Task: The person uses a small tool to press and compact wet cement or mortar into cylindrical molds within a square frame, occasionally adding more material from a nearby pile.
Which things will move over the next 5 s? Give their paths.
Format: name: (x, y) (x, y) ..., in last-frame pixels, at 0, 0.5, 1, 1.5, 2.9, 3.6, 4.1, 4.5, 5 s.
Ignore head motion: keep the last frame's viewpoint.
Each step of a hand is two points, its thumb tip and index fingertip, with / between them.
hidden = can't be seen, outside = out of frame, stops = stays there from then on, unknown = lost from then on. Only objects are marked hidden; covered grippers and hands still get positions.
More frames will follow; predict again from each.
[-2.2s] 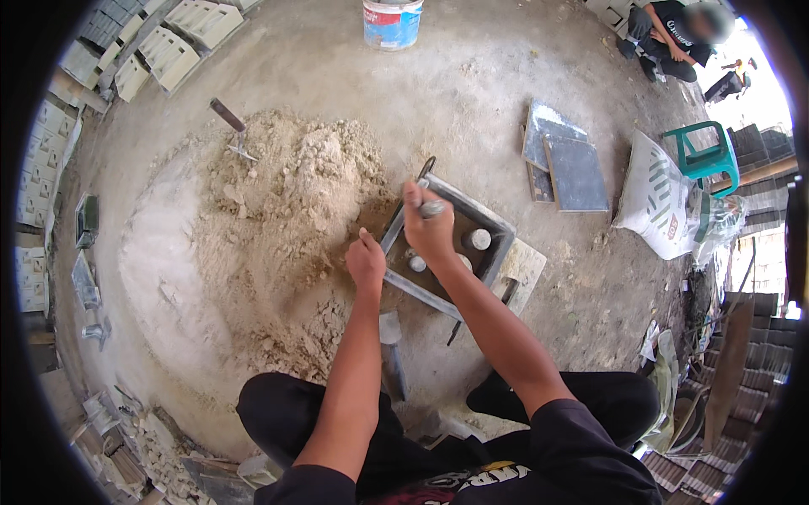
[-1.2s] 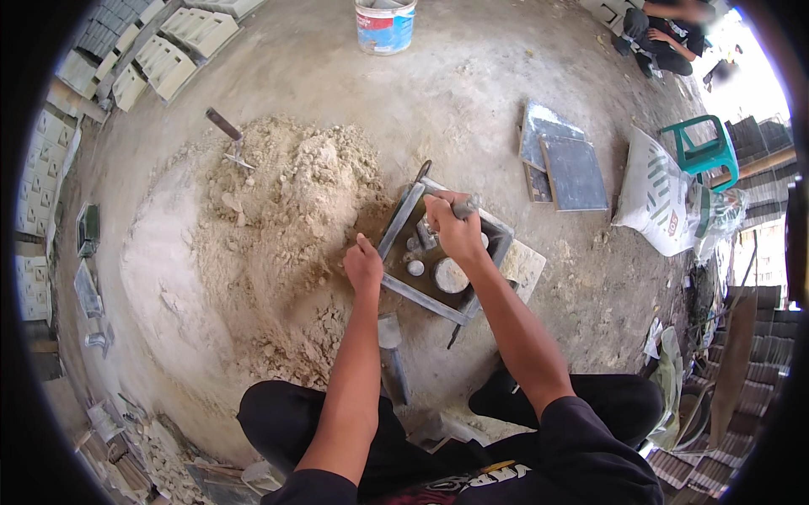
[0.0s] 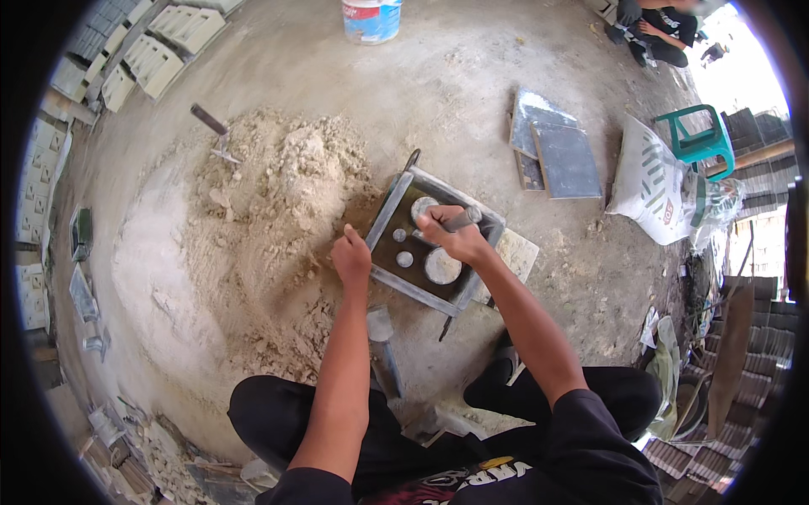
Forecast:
metal tamping tool: (446, 226) (481, 219) (480, 202) (491, 226) (494, 285) (526, 218) (505, 218) (512, 245) (504, 264)
left hand: (349, 225)/(356, 245) (346, 225)/(350, 241) (346, 224)/(349, 240) (354, 220)/(353, 241) (360, 213)/(356, 232) (385, 220)/(366, 237) stops
right hand: (425, 203)/(439, 231) (462, 188)/(463, 213) (468, 161)/(468, 194) (480, 192)/(479, 226) (498, 247)/(483, 278) (532, 192)/(517, 220) (504, 190)/(496, 222) (512, 209)/(498, 234) (502, 226)/(488, 248)

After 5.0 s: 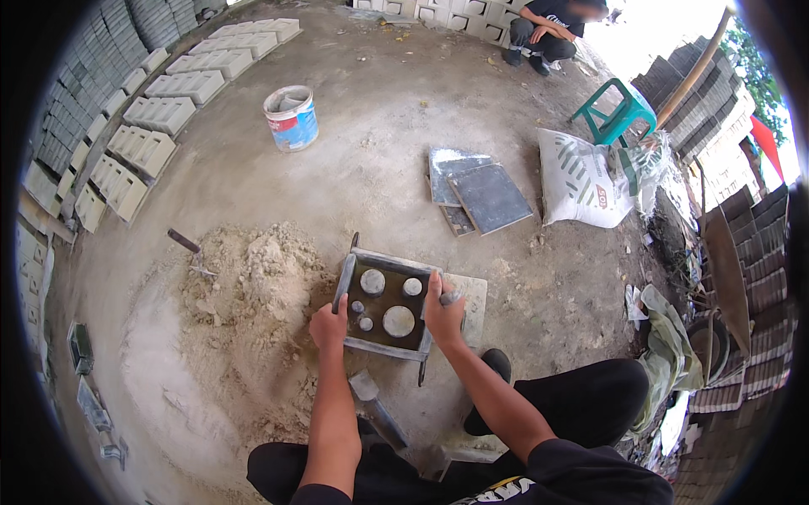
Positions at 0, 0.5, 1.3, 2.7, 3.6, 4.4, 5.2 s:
metal tamping tool: (441, 303) (433, 309) (428, 313) (413, 294) (399, 321) (403, 358) (398, 338)
left hand: (343, 298)/(333, 315) (343, 297)/(334, 316) (343, 298)/(332, 317) (364, 319)/(349, 312) (315, 319)/(318, 314) (327, 311)/(327, 311) (323, 312)/(332, 323)
right hand: (428, 274)/(424, 295) (421, 285)/(420, 306) (416, 289)/(418, 312) (407, 265)/(413, 293) (381, 299)/(392, 322) (385, 377)/(412, 368) (383, 338)/(401, 351)

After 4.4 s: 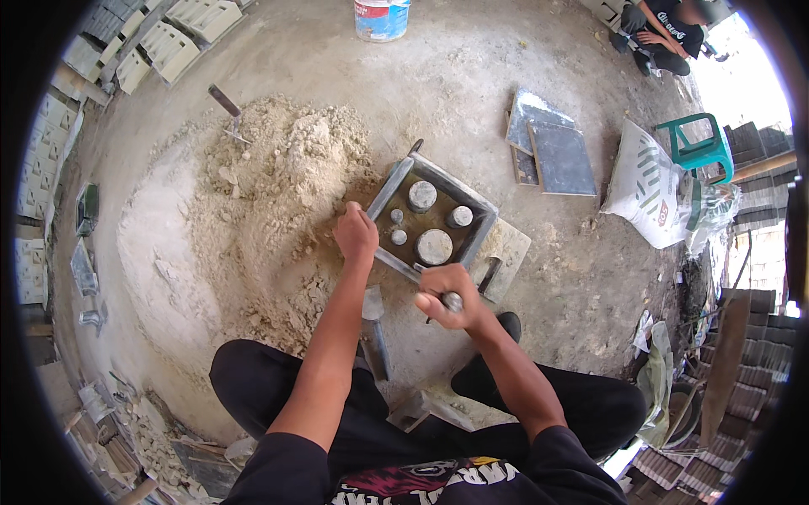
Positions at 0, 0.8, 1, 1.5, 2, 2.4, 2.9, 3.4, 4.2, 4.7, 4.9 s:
metal tamping tool: (440, 289) (441, 265) (427, 248) (400, 218) (395, 199) (397, 188) (398, 202) (400, 199) (431, 251) (412, 235) (407, 215)
left hand: (363, 209)/(362, 210) (358, 210)/(362, 224) (361, 205)/(365, 219) (363, 204)/(372, 218) (360, 206)/(369, 218) (358, 207)/(364, 220) (358, 208)/(366, 222) (356, 209)/(362, 220) (349, 205)/(357, 220) (340, 207)/(359, 225) (338, 208)/(361, 225)
right hand: (412, 305)/(443, 304) (427, 259)/(437, 280) (408, 238)/(421, 259) (396, 180)/(397, 212) (363, 173)/(380, 195) (383, 152)/(391, 184) (378, 192)/(395, 214) (379, 201)/(391, 218) (402, 247)/(418, 268) (387, 219)/(406, 246) (383, 190)/(396, 222)

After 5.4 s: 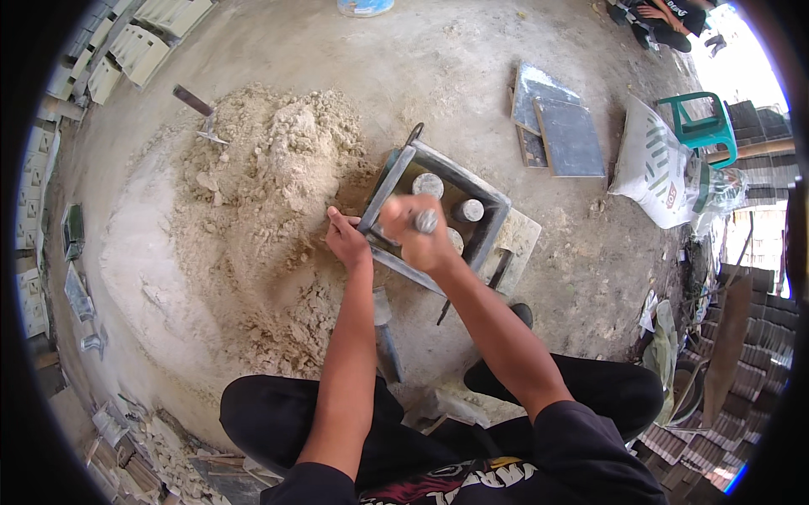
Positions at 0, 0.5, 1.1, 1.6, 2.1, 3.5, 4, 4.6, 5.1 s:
metal tamping tool: (413, 225) (419, 211) (459, 255) (464, 277) (459, 258) (463, 219) (434, 223) (432, 209) (439, 206)
left hand: (329, 207)/(355, 222) (334, 207)/(350, 222) (335, 206)/(352, 225) (348, 201)/(355, 226) (367, 195)/(365, 214) (360, 197)/(365, 214) (353, 200)/(362, 216) (413, 244)/(399, 228) (408, 244)/(395, 233)
right hand: (376, 199)/(400, 232) (373, 194)/(398, 228) (442, 240)/(460, 264) (434, 273)/(457, 287) (447, 237)/(452, 270) (476, 185)/(474, 223) (419, 196)/(431, 227) (415, 170)/(426, 209) (414, 178)/(429, 210)

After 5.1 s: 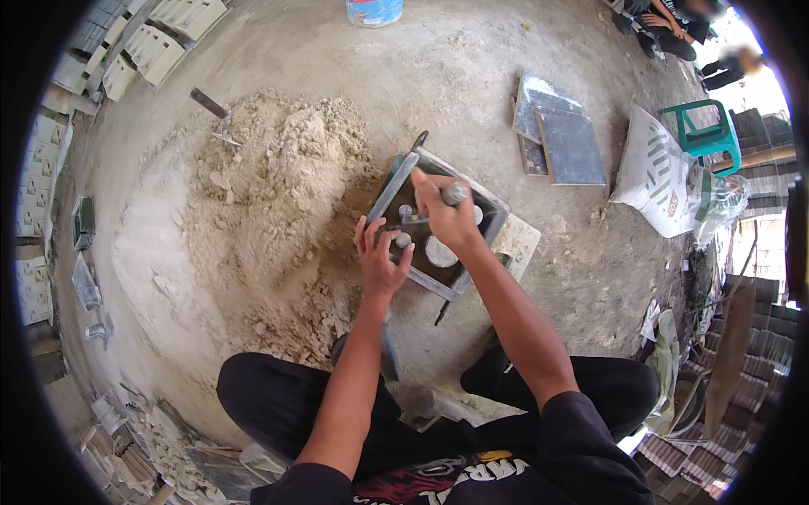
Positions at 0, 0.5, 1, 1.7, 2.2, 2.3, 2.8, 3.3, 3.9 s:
metal tamping tool: (439, 207) (446, 207) (431, 216) (414, 213) (418, 223) (421, 222) (468, 204) (438, 186) (417, 186)
left hand: (411, 245)/(399, 233) (412, 245)/(400, 234) (411, 244)/(390, 226) (413, 245)/(382, 219) (413, 245)/(386, 220) (414, 246)/(389, 220) (405, 222)/(407, 201) (404, 222)/(408, 206) (405, 217)/(401, 204)
right hand: (416, 180)/(429, 211) (432, 182)/(445, 211) (417, 192)/(428, 220) (394, 188)/(407, 212) (404, 199)/(414, 221) (408, 200)/(416, 222) (479, 158)/(471, 194) (430, 152)/(431, 184) (399, 160)/(413, 186)

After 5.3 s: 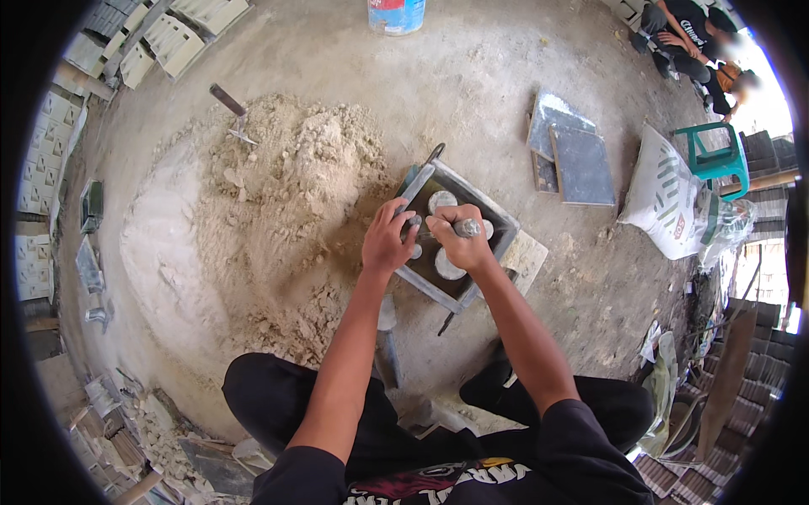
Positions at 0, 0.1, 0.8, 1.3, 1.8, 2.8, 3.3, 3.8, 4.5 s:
metal tamping tool: (453, 230) (454, 222) (459, 233) (450, 262) (449, 265) (464, 249) (449, 233) (430, 220) (454, 231)
left hand: (414, 230)/(412, 218) (415, 226)/(413, 214) (419, 229)/(415, 217) (417, 226)/(414, 214) (417, 226)/(413, 213) (371, 208)/(373, 220) (369, 216)/(370, 225) (367, 221)/(370, 220) (367, 216)/(367, 214)
right hand: (430, 219)/(443, 236) (434, 214)/(450, 229) (442, 217)/(453, 240) (431, 247)/(442, 263) (441, 250)/(445, 263) (450, 231)/(460, 252) (466, 193)/(459, 227) (420, 186)/(426, 219) (490, 190)/(470, 222)

